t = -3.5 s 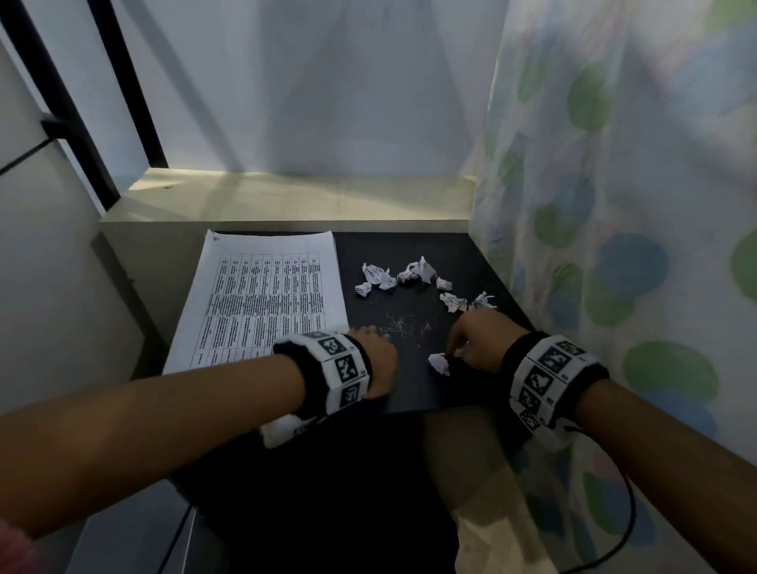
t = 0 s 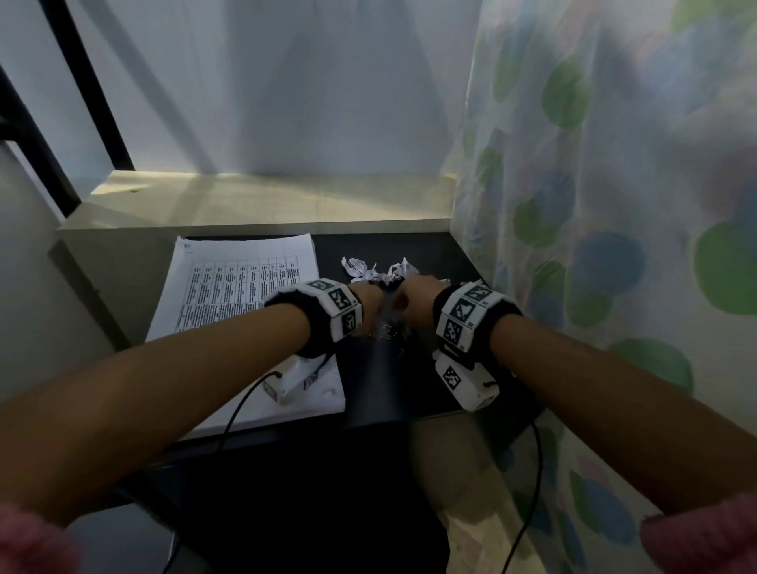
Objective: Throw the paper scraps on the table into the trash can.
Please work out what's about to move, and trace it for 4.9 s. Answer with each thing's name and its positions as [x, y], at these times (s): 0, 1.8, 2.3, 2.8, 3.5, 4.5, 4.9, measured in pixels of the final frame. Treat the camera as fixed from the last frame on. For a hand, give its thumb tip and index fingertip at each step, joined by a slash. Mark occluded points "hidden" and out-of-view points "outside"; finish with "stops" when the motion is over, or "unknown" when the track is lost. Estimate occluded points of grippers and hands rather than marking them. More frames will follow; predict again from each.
left hand: [359, 318]/[357, 327] [360, 318]/[360, 316] [337, 315]/[337, 309] [365, 328]/[360, 323] [359, 336]/[354, 299] [384, 346]/[383, 331] [434, 295]/[434, 283]
right hand: [401, 313]/[399, 304] [400, 334]/[395, 331] [373, 351]/[340, 337] [393, 339]/[390, 330] [394, 349]/[380, 322] [432, 309]/[426, 302] [458, 295]/[461, 289]

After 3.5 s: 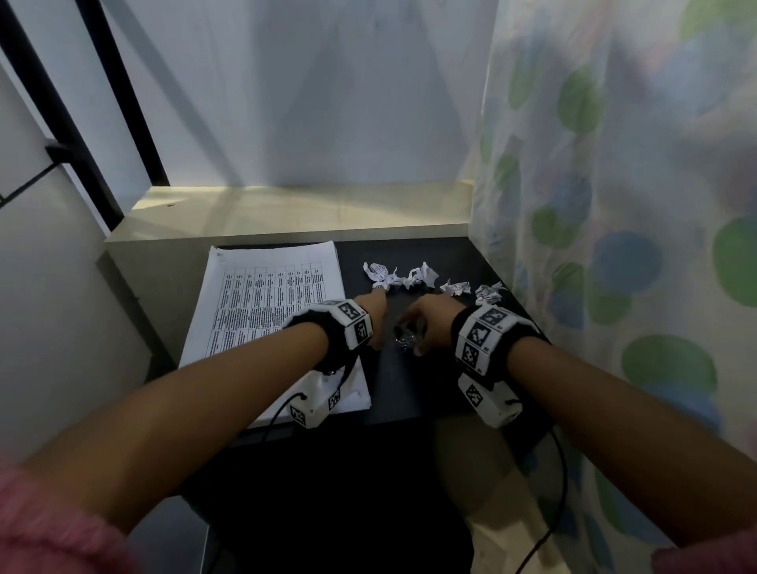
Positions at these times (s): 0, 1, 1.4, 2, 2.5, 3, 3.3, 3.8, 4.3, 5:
bunch of tiny staple-like scraps: [405, 337] [425, 344] [425, 344] [422, 343] [420, 343] hidden hidden hidden hidden hidden
left hand: [382, 339]/[377, 303] [406, 348]/[405, 334] [454, 298]/[454, 287] [434, 334]/[444, 329] [413, 355]/[407, 335] [427, 347]/[428, 337] [421, 340]/[422, 341] [421, 337]/[411, 340] [330, 317]/[326, 322] [77, 563]/outside
right hand: [416, 350]/[402, 325] [452, 311]/[447, 304] [478, 298]/[481, 292] [476, 304]/[479, 299] [455, 314]/[455, 311] [465, 318]/[463, 313] [463, 320]/[463, 317] [460, 322]/[459, 318] [355, 325]/[356, 325] outside

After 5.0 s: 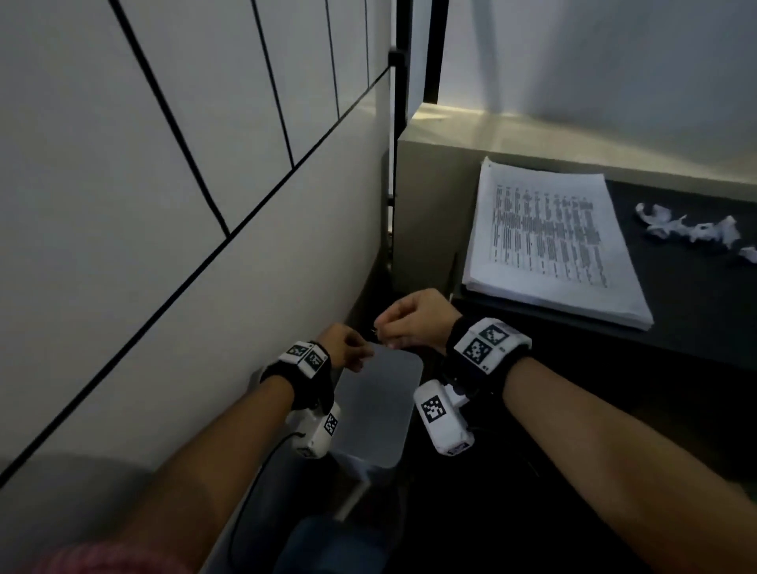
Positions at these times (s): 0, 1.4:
left hand: [369, 352]/[363, 363] [358, 401]/[357, 401]
right hand: [379, 334]/[381, 331] [374, 394]/[370, 383]

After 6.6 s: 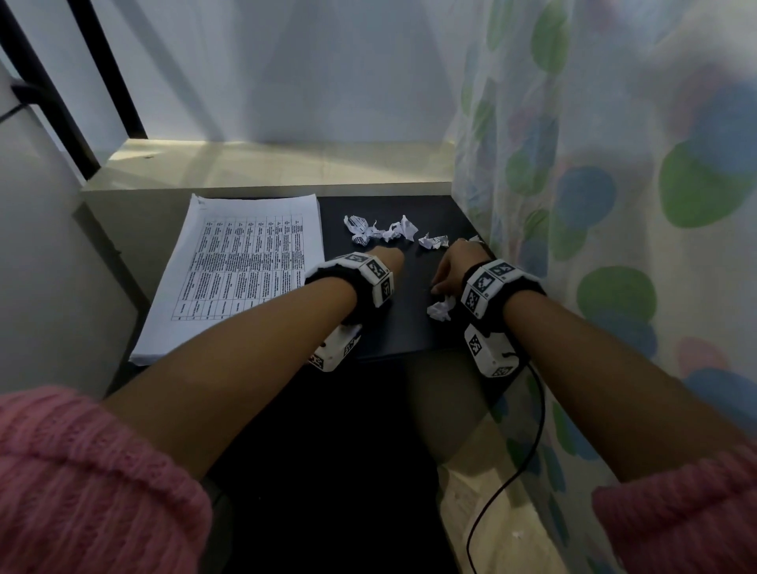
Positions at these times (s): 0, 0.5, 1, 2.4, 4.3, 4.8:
right hand: [425, 290]/[435, 277] [435, 288]/[437, 278] [441, 268]/[447, 282] [440, 268]/[451, 282] [460, 254]/[463, 259] [417, 278]/[418, 288]

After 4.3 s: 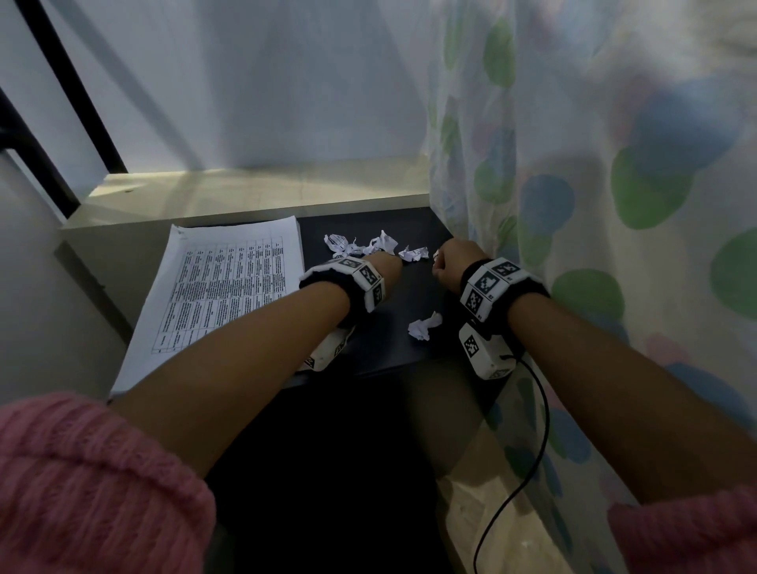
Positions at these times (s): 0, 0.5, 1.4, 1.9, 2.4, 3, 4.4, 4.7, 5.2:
left hand: [385, 283]/[382, 276] [345, 268]/[344, 280] [79, 498]/[73, 508] [83, 550]/[106, 536] [94, 558]/[98, 556] [59, 510]/[59, 471] [299, 308]/[297, 303] [323, 326]/[290, 305] [309, 317]/[275, 325]
right hand: [438, 265]/[442, 269] [395, 293]/[398, 302] [104, 488]/[102, 480] [122, 518]/[129, 516] [92, 535]/[90, 536] [53, 504]/[25, 472] [345, 305]/[338, 306] [328, 297]/[311, 288] [341, 315]/[311, 289]

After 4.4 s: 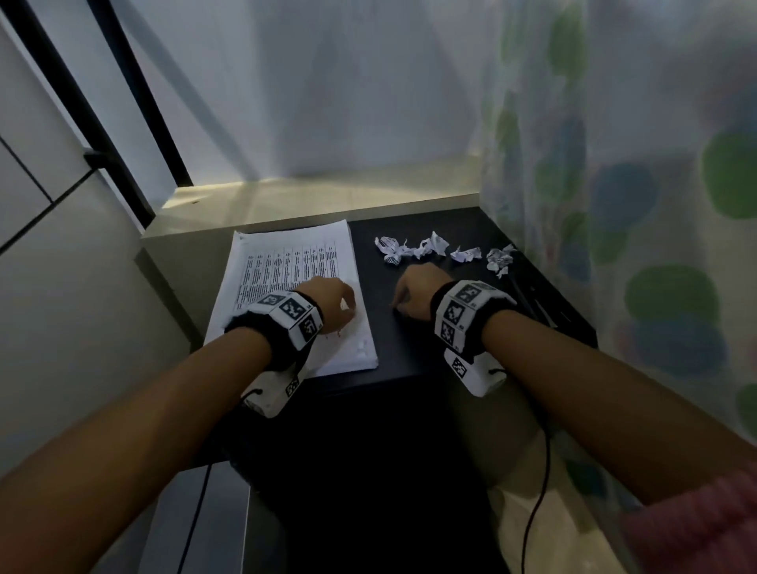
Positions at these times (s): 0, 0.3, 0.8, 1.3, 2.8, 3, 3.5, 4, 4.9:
stack of printed paper sheets: [287, 284] [286, 284] [281, 287] [281, 284] [279, 287] [278, 290] [271, 279] [277, 283] [287, 288]
left hand: [356, 309]/[353, 304] [379, 326]/[346, 306] [366, 318]/[333, 325] [345, 297]/[325, 313] [366, 331]/[328, 327] [351, 326]/[332, 311] [309, 303]/[290, 315] [338, 297]/[316, 310] [398, 315]/[397, 303]
right hand: [401, 306]/[393, 306] [384, 298]/[366, 289] [397, 316]/[366, 290] [391, 315]/[382, 300] [375, 307]/[345, 290] [379, 306]/[350, 291] [336, 331]/[325, 302] [411, 312]/[409, 301] [421, 316]/[417, 306]

